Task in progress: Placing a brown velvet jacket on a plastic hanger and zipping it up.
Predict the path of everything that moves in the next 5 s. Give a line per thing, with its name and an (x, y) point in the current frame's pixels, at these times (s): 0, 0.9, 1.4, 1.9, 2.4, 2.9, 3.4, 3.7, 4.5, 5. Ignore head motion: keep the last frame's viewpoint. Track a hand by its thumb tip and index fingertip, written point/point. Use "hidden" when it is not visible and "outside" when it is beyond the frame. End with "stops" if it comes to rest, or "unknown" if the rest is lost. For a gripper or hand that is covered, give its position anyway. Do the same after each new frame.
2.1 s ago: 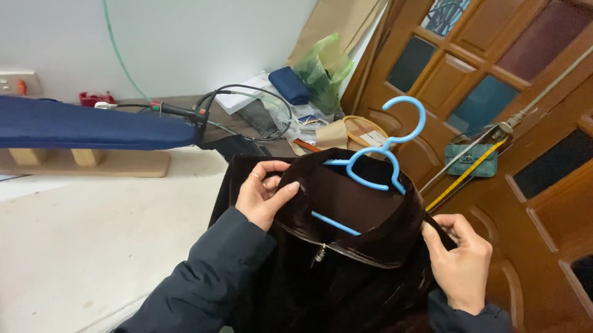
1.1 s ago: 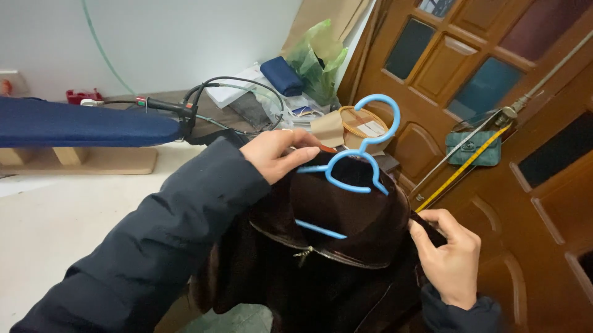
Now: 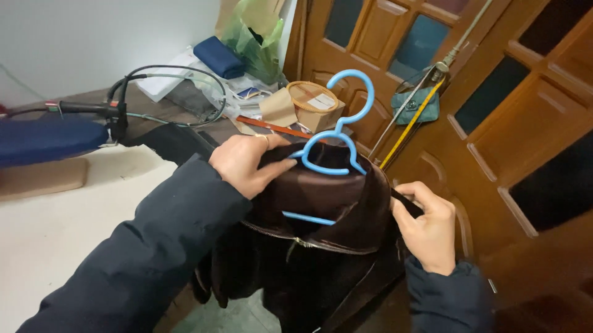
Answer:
brown velvet jacket: (310, 245) (289, 220) (284, 231) (272, 214) (276, 217) (271, 232) (235, 218) (234, 224) (249, 228) (251, 236)
light blue plastic hanger: (334, 141) (328, 127) (319, 118) (322, 111) (317, 115) (305, 116) (295, 119) (294, 127) (289, 121) (281, 126)
left hand: (292, 162)/(290, 142) (286, 150)/(279, 118) (257, 207)/(248, 202) (225, 192)/(230, 189) (181, 186)/(165, 175) (227, 160)/(238, 124) (323, 210)/(316, 201) (311, 235)/(304, 202) (223, 238)/(206, 215) (230, 233)/(233, 221)
right hand: (395, 199)/(393, 195) (385, 182)/(385, 190) (377, 180)/(375, 184) (373, 175)/(373, 180) (367, 177)/(366, 183) (360, 177)/(359, 184) (348, 178)/(346, 183) (348, 180)/(348, 186) (345, 177)/(345, 183) (337, 178)/(337, 181)

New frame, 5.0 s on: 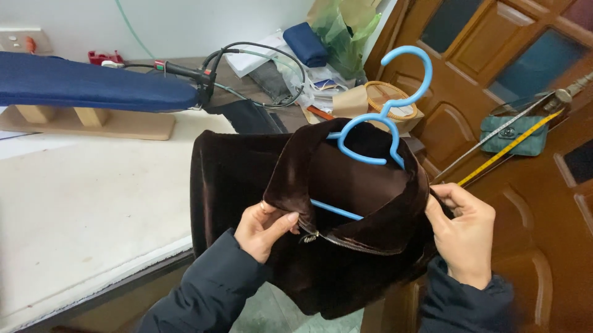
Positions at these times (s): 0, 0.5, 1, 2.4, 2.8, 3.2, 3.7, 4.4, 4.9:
brown velvet jacket: (315, 227) (316, 229) (319, 194) (221, 243) (148, 199) (184, 210) (191, 193) (169, 204) (166, 203)
light blue plastic hanger: (375, 123) (380, 123) (432, 76) (327, 114) (294, 90) (277, 151) stops
left hand: (295, 217)/(300, 207) (284, 210)/(291, 202) (211, 165)/(216, 159) (110, 308)/(123, 292) (39, 201)/(34, 194) (159, 199)/(152, 176) (190, 212)/(179, 181) (240, 206)/(229, 178) (248, 208)/(237, 181)
right hand: (422, 192)/(420, 196) (427, 193)/(426, 197) (465, 155)/(460, 161) (379, 176)/(380, 180) (321, 149)/(318, 149) (295, 178)/(297, 179) (289, 151)/(295, 151) (244, 155)/(251, 154) (236, 174)/(248, 154)

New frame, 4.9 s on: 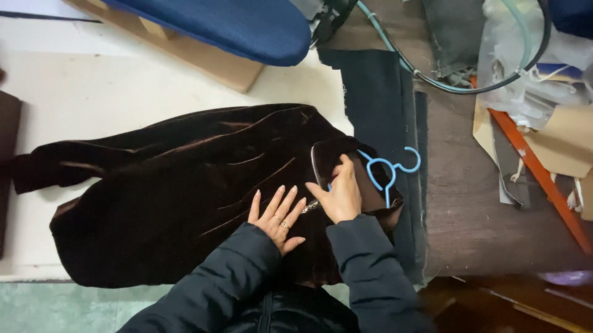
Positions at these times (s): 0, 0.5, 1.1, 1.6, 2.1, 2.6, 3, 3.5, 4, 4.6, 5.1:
right hand: (311, 186)/(344, 157) (324, 181)/(343, 160) (347, 165)/(338, 162) (340, 146)/(343, 159) (352, 138)/(340, 164) (409, 163)/(398, 168) (407, 177)/(402, 185) (399, 175)/(401, 182) (394, 172)/(398, 178) (394, 173)/(399, 179) (401, 170)/(401, 176)

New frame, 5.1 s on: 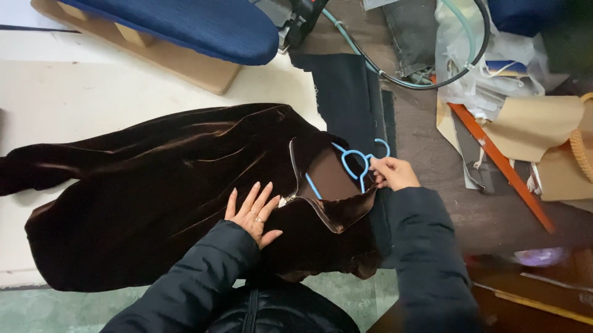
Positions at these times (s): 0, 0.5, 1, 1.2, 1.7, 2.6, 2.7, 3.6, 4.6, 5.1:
left hand: (280, 234)/(279, 197) (281, 234)/(279, 197) (281, 235)/(279, 199) (282, 234)/(279, 198) (281, 235)/(278, 198) (287, 220)/(282, 195) (299, 202)/(287, 181) (281, 217)/(283, 198) (271, 219)/(275, 208) (272, 217)/(276, 208)
right hand: (371, 163)/(372, 169) (373, 183)/(371, 176) (371, 177)/(367, 176) (376, 172)/(376, 170) (372, 147)/(380, 149) (367, 162)/(380, 166) (366, 163)/(380, 167) (392, 162)/(390, 162) (351, 204)/(353, 199) (353, 196)/(356, 197)

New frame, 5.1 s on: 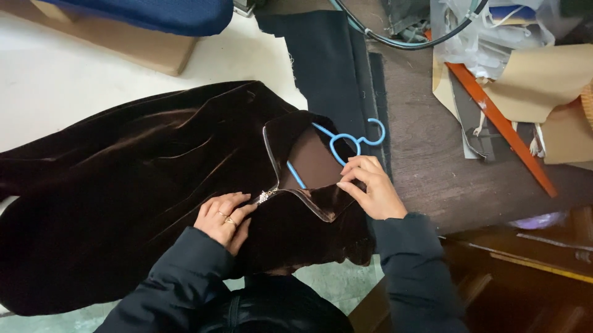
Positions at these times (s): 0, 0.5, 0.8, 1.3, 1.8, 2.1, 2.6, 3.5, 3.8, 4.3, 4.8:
brown velvet jacket: (158, 199) (151, 197) (152, 201) (191, 193) (165, 212) (165, 205) (165, 205) (154, 216) (154, 212) (166, 213) (167, 193)
left hand: (250, 217)/(254, 206) (249, 217)/(253, 207) (245, 220)/(253, 207) (93, 175)/(49, 136) outside outside outside outside outside (52, 230)/(57, 235) (261, 191)/(254, 185)
right hand: (340, 184)/(343, 185) (342, 176)/(334, 172) (265, 227)/(256, 210) (253, 237)/(245, 216) (256, 236)/(248, 223) (263, 212)/(253, 210) (226, 218)/(221, 215) (281, 235)/(275, 234) (328, 266)/(321, 263) (347, 225)/(339, 222) (319, 189)/(313, 189)

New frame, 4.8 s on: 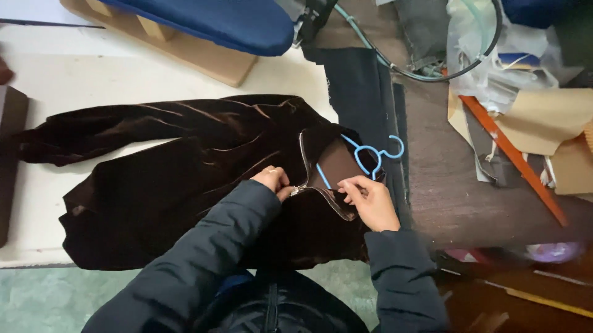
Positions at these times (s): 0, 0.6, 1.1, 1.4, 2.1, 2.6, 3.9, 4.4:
brown velvet jacket: (213, 180) (208, 177) (207, 177) (207, 176) (220, 179) (232, 173) (216, 180) (217, 182)
left hand: (291, 190)/(285, 184) (243, 189)/(250, 179) (253, 194)/(257, 189) (280, 172)/(271, 158) (340, 127)/(332, 122) (346, 133)/(356, 125) (283, 205)/(279, 174) (284, 207)/(281, 176)
right hand: (347, 184)/(341, 185) (363, 183)/(355, 184) (361, 183)/(354, 185) (324, 222)/(342, 198) (386, 183)/(384, 192) (385, 180)/(391, 175) (290, 195)/(295, 187) (303, 194)/(300, 193)

